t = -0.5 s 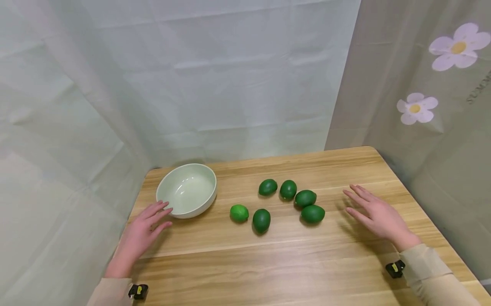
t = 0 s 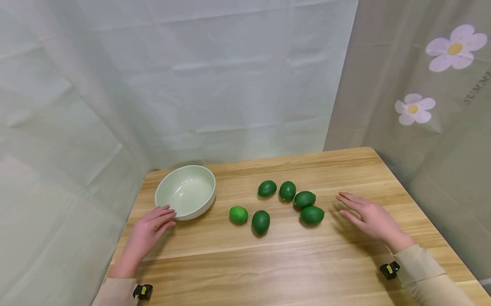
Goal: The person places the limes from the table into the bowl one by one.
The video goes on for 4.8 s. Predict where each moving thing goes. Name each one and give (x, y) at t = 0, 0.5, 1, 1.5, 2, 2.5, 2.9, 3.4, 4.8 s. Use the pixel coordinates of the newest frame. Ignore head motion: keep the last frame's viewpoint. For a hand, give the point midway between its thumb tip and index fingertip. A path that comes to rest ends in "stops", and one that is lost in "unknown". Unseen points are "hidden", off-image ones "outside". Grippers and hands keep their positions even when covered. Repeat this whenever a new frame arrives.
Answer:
right hand: (332, 206) (327, 210) (321, 211) (314, 212) (310, 216) (309, 217) (306, 218) stops

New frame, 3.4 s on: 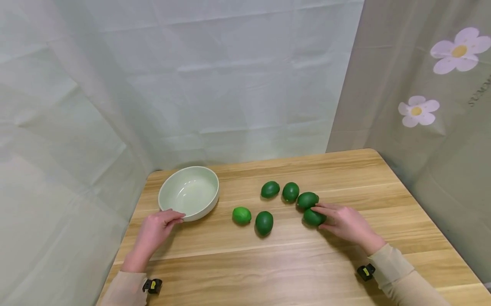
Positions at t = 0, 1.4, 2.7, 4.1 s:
dark green lime: (315, 218) (315, 218) (302, 210) (262, 191)
right hand: (308, 220) (308, 221) (294, 213) (253, 193)

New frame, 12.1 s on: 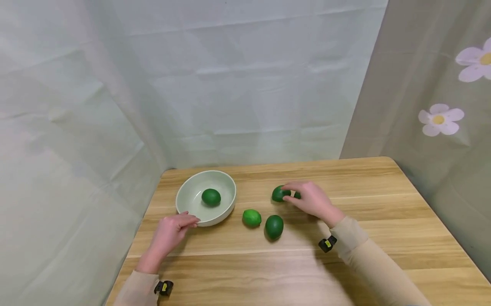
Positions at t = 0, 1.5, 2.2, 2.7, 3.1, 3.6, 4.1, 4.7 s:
right hand: (274, 194) (311, 205) (311, 209) stops

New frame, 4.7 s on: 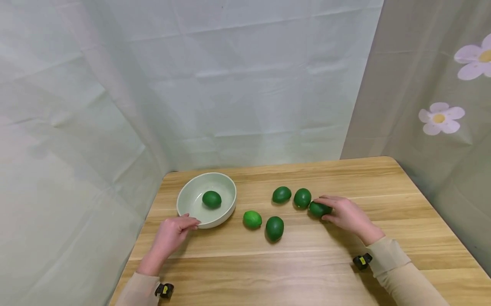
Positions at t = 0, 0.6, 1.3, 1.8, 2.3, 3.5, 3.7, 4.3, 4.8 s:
dark green lime: (321, 209) (322, 209) (323, 209) (323, 208) (324, 207) (321, 204) (319, 202) (313, 200) (309, 199)
right hand: (311, 210) (312, 212) (313, 211) (313, 212) (314, 210) (311, 206) (311, 206) (304, 203) (300, 202)

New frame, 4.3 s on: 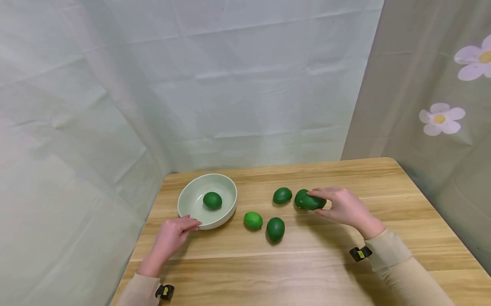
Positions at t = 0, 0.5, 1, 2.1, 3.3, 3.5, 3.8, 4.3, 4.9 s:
dark green lime: (314, 201) (310, 200) (305, 200) (299, 200) (289, 197) (288, 197) (285, 196) (279, 196) (268, 193)
right hand: (305, 204) (301, 203) (296, 203) (289, 203) (280, 201) (279, 200) (276, 200) (269, 199) (259, 197)

